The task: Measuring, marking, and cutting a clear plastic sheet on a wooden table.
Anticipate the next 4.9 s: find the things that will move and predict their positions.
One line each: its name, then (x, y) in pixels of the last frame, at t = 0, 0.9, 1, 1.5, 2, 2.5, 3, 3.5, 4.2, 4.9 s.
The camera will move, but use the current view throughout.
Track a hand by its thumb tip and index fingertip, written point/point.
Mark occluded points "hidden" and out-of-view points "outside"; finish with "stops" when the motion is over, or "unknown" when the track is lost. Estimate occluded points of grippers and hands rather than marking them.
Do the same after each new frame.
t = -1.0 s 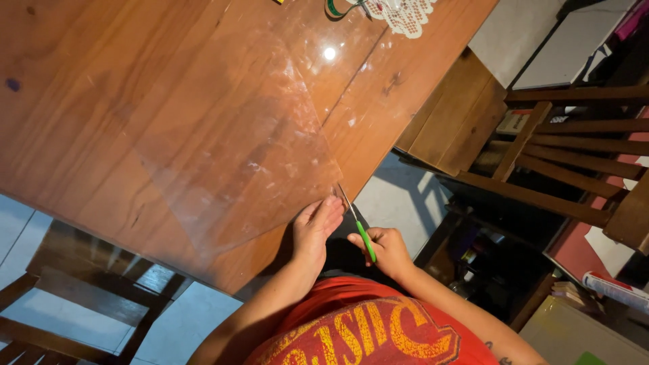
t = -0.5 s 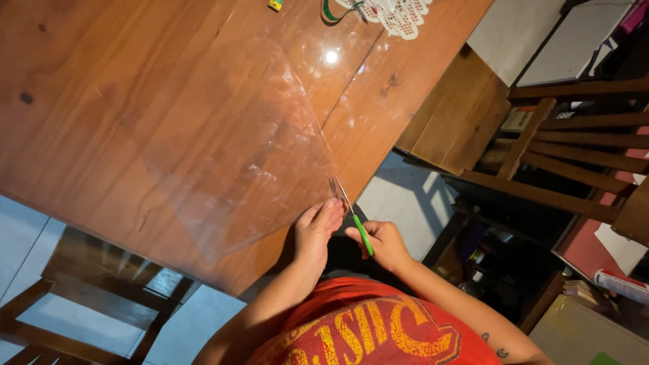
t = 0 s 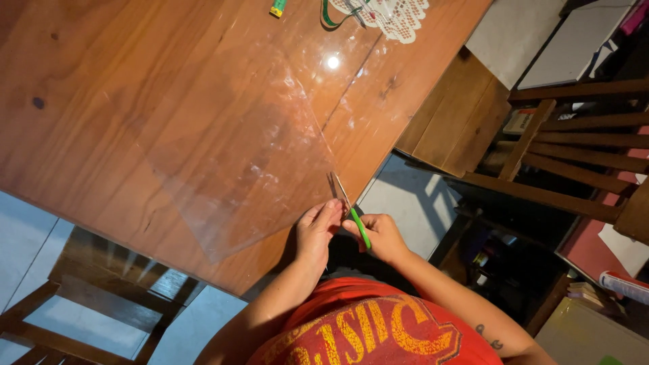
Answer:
green-handled scissors: (353, 212) (351, 205) (350, 203) (349, 198) (347, 195) (343, 188) (341, 184) stops
left hand: (333, 202)/(335, 198) (333, 201)/(336, 199) (334, 201)/(336, 197) (334, 201)/(336, 198) (335, 200)/(337, 197) (336, 202)/(336, 201) (340, 200)/(336, 200) (333, 211)/(348, 229) (351, 225)/(346, 201) (351, 235)/(348, 214)
right hand: (343, 223)/(359, 242) (343, 217)/(360, 235) (344, 215)/(358, 231) (339, 211)/(357, 230) (335, 205)/(357, 226) (333, 199)/(353, 220) (328, 194)/(348, 215) (327, 190)/(347, 210) (326, 186)/(338, 218) (325, 189)/(347, 214)

